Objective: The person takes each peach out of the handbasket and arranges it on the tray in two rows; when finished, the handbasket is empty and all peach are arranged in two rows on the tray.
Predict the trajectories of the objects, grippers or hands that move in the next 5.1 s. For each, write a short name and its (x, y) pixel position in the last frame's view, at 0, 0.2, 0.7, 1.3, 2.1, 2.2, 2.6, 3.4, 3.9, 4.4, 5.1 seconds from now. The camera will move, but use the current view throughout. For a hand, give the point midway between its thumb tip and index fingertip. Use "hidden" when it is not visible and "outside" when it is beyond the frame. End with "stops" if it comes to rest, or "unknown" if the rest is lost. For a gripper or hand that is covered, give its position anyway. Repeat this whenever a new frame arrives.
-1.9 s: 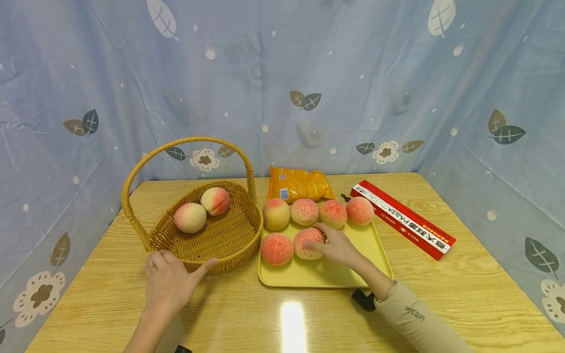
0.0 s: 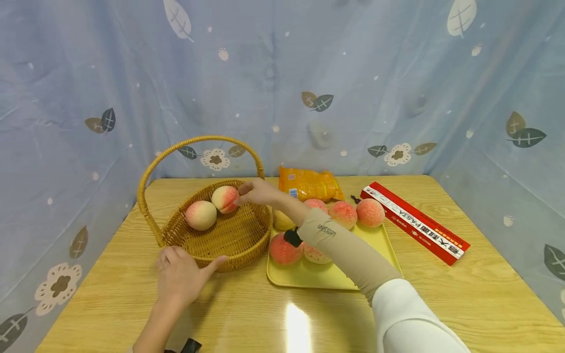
pale yellow and pink peach: (225, 199) (225, 199) (225, 199) (226, 201) (226, 200) (223, 195) (213, 194) (268, 235) (318, 240) (344, 229) (345, 234)
right hand: (236, 198) (233, 190) (236, 185) (230, 194) (227, 192) (225, 187) (225, 184) (283, 228) (330, 235) (359, 229) (360, 232)

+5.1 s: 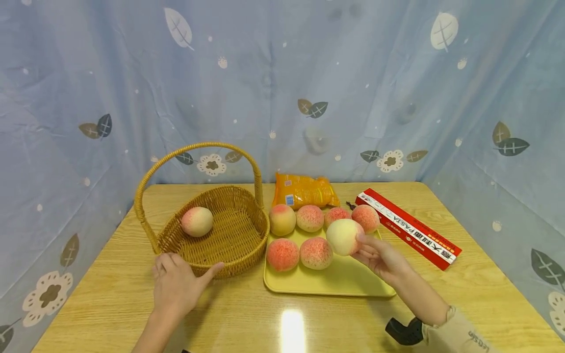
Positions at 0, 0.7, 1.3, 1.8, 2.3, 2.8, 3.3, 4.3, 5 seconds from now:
pale yellow and pink peach: (344, 236) (354, 236) (349, 255) stops
right hand: (358, 235) (365, 235) (354, 255) (353, 253) (342, 234) (290, 225) (234, 207) (208, 206) (197, 213)

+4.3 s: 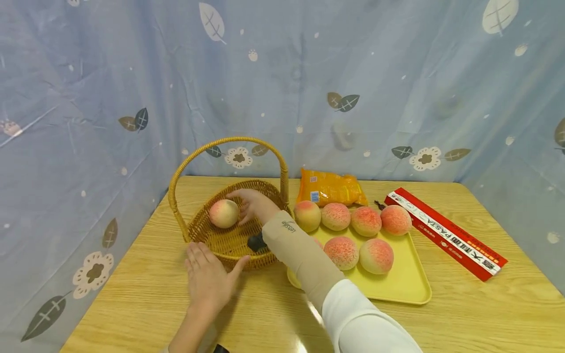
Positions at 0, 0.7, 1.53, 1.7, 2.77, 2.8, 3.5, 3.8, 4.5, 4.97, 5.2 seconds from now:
pale yellow and pink peach: (224, 213) (224, 214) (243, 201) (256, 204) (337, 226) (338, 226) (362, 231) (379, 232) (414, 247) (413, 260) (413, 259)
right hand: (234, 199) (223, 205) (247, 197) (261, 199) (340, 222) (341, 222) (372, 225) (389, 228) (416, 245) (415, 259) (412, 258)

